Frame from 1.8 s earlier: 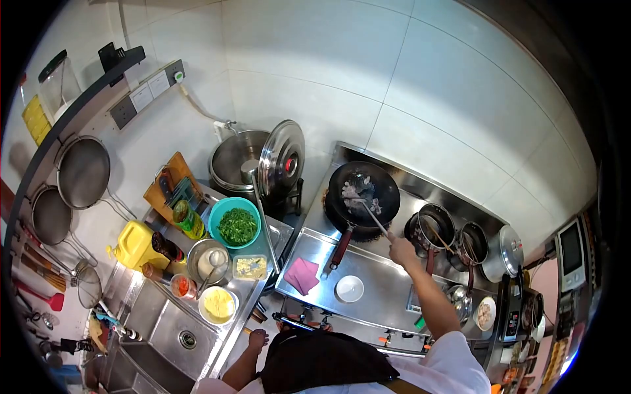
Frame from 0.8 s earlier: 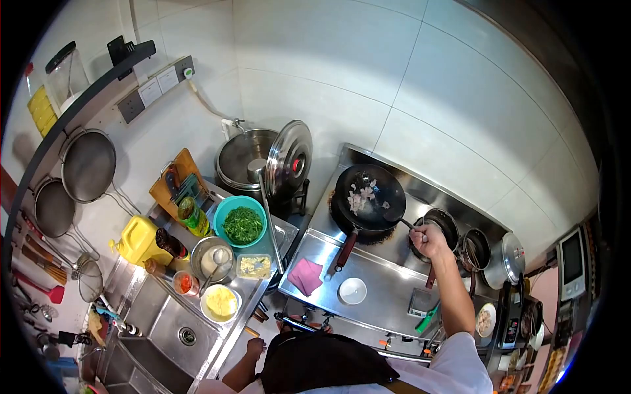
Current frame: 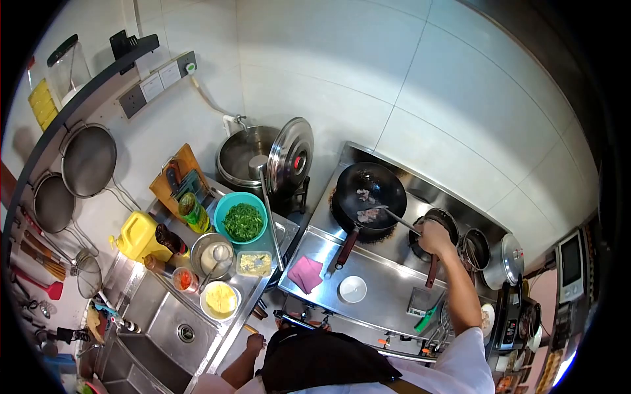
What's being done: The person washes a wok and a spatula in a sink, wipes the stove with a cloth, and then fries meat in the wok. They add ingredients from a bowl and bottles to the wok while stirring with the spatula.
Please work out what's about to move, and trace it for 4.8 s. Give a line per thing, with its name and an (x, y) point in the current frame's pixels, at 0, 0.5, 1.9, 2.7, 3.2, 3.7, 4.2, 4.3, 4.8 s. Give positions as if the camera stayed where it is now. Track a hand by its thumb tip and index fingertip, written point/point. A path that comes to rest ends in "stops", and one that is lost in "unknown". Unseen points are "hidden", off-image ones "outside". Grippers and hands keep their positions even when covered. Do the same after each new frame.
long metal spatula: (398, 219) (387, 206) (399, 229) (399, 231) (394, 215) (384, 195) (399, 219) (396, 230) (384, 224)
left hand: (263, 333)/(265, 335) (264, 328)/(267, 330) (262, 331)/(265, 333) (261, 334)/(264, 336) (264, 326)/(266, 327) (264, 338)/(266, 340) (268, 330)/(270, 332) (268, 331)/(270, 333) (276, 329)/(276, 330)
right hand: (423, 236)/(416, 226) (397, 234)/(398, 223) (423, 250)/(420, 240) (418, 252)/(416, 241) (406, 233)/(403, 230) (396, 206)/(396, 205) (425, 242)/(417, 231) (421, 247)/(415, 236) (400, 254)/(399, 240)

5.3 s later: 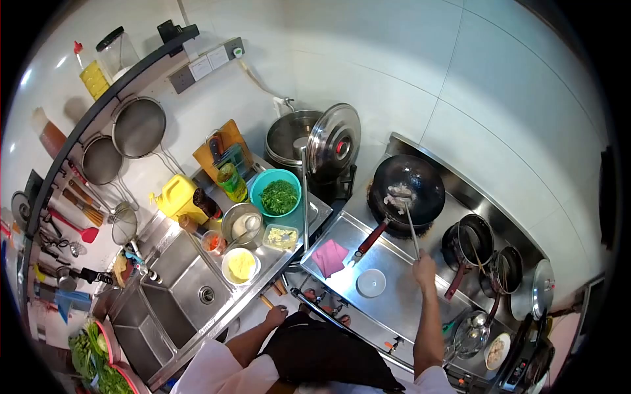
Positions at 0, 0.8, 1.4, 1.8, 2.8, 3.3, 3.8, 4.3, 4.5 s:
long metal spatula: (410, 223) (408, 209) (409, 205) (403, 206) (408, 216) (410, 224) (424, 224) (408, 215) (427, 218)
long-handled steel ladle: (306, 194) (304, 187) (301, 181) (289, 156) (323, 172) (370, 206) (337, 165) (293, 174) (298, 182)
left hand: (287, 310)/(287, 310) (312, 226)/(300, 212) (309, 198)/(305, 195) (293, 159)/(291, 160) (298, 197)/(313, 200) (354, 240)/(354, 239) (326, 217)/(322, 203) (305, 200)/(299, 191) (312, 206)/(301, 196)
right hand: (417, 259)/(419, 251) (421, 236)/(424, 227) (412, 237)/(416, 232) (408, 243)/(413, 236) (415, 244)/(419, 234) (416, 241)/(413, 242) (433, 253)/(434, 247) (417, 240)/(419, 233) (438, 235)/(436, 231)

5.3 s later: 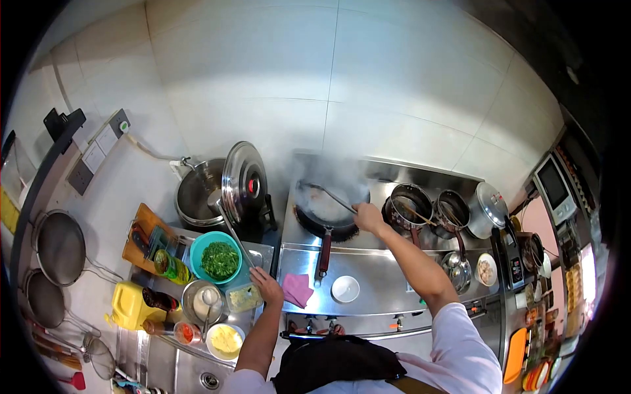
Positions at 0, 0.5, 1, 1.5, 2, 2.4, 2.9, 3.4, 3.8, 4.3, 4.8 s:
long metal spatula: (335, 198) (357, 224) (356, 223) (361, 236) (366, 249) (364, 239) (362, 226) (334, 198) (341, 188) (360, 211) (357, 218)
left hand: (267, 277)/(255, 265) (270, 280)/(260, 265) (285, 282)/(279, 273) (326, 330)/(320, 332) (339, 333)/(334, 332) (324, 333)/(322, 332) (325, 331)/(325, 329) (318, 332)/(318, 330) (308, 334)/(306, 331) (321, 264)/(324, 267) (281, 271)/(276, 268)
right hand: (357, 211)/(355, 207) (380, 240)/(375, 229) (376, 240)/(377, 234) (392, 264)/(393, 265) (376, 280)/(377, 280) (371, 280)/(370, 279) (387, 240)/(384, 235) (346, 214)/(347, 215) (343, 201)/(344, 205) (381, 229)/(377, 224) (369, 241)/(367, 235)

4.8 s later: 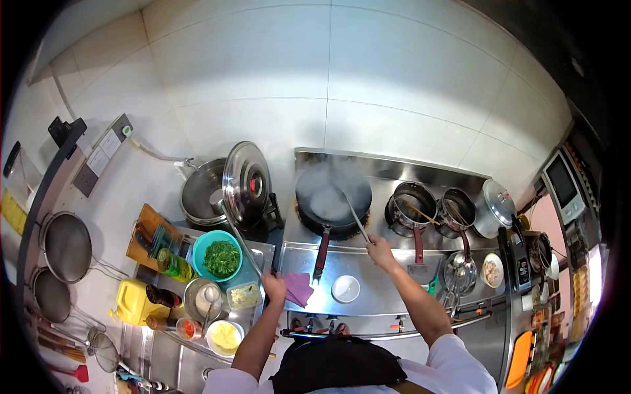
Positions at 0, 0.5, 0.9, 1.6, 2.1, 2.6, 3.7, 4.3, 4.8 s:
long-handled steel ladle: (245, 246) (244, 243) (231, 236) (188, 222) (280, 226) (303, 213) (206, 221) (262, 220) (299, 220)
left hand: (281, 270)/(276, 267) (270, 272)/(254, 264) (243, 242)/(243, 243) (196, 240)/(198, 240) (272, 273)/(275, 262) (299, 268)/(289, 252) (215, 231)/(214, 233) (258, 266)/(262, 256) (301, 268)/(292, 253)
right hand: (368, 241)/(366, 234) (364, 246)/(363, 240) (365, 247)/(363, 241) (367, 249)/(365, 243) (362, 240)/(358, 240) (373, 241)/(370, 241) (381, 253)/(383, 244) (363, 238)/(362, 241) (368, 247)/(366, 244)

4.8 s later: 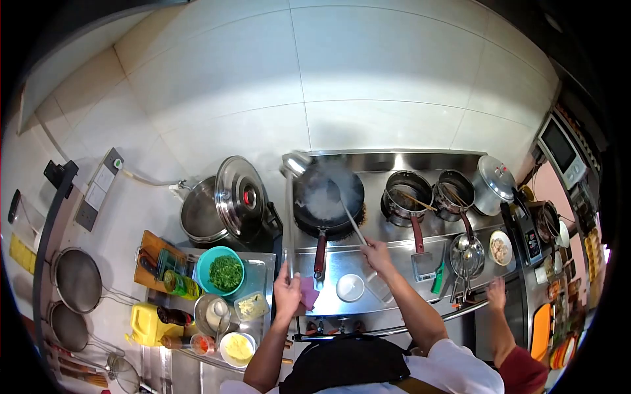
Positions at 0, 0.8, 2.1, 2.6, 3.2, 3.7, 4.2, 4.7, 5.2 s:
long metal spatula: (351, 219) (348, 220) (352, 217) (286, 309) (300, 309) (345, 217) (294, 316) (268, 346) (274, 348)
long-handled steel ladle: (289, 227) (246, 255) stops
left hand: (298, 273)/(288, 259) (266, 270)/(251, 267) (251, 314)/(255, 314) (255, 317)/(251, 320) (256, 319)/(254, 321) (246, 368)/(250, 368) (241, 359)/(238, 363) (244, 358)/(241, 362) (250, 357)/(249, 362)
right hand: (363, 244)/(361, 241) (369, 246)/(369, 235) (378, 249)/(376, 248) (328, 316)/(320, 308) (334, 314)/(328, 314) (371, 254)/(368, 239) (340, 320)/(331, 313) (312, 344)/(301, 338) (312, 347)/(303, 344)

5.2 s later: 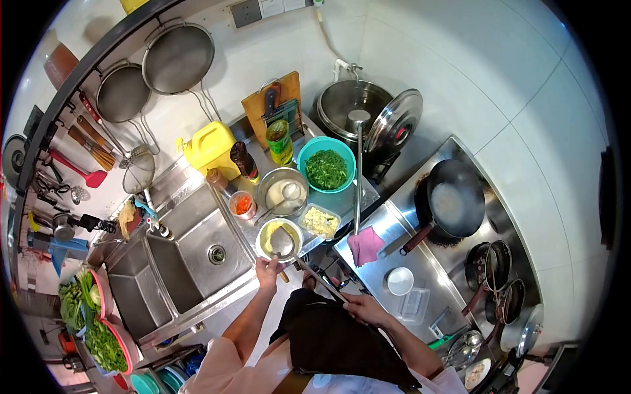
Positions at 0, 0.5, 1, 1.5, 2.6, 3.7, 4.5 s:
long metal spatula: (314, 274) (319, 270) (367, 252) (464, 236) (461, 245) (470, 241) (450, 233)
brown sauce squeeze bottle: (219, 181) (219, 181) (219, 181) (218, 179) (425, 192) (436, 198) (211, 174)
left hand: (275, 255)/(269, 258) (272, 253)/(267, 257) (224, 200)/(213, 202) (229, 176)/(214, 168) (420, 205)/(421, 180) (435, 210)/(431, 183) (224, 169)/(203, 165)
right hand: (346, 305)/(339, 293) (352, 303)/(348, 290) (390, 306)/(381, 297) (447, 275)/(458, 265) (450, 271)/(452, 263) (459, 273)/(468, 262) (444, 267)/(454, 257)

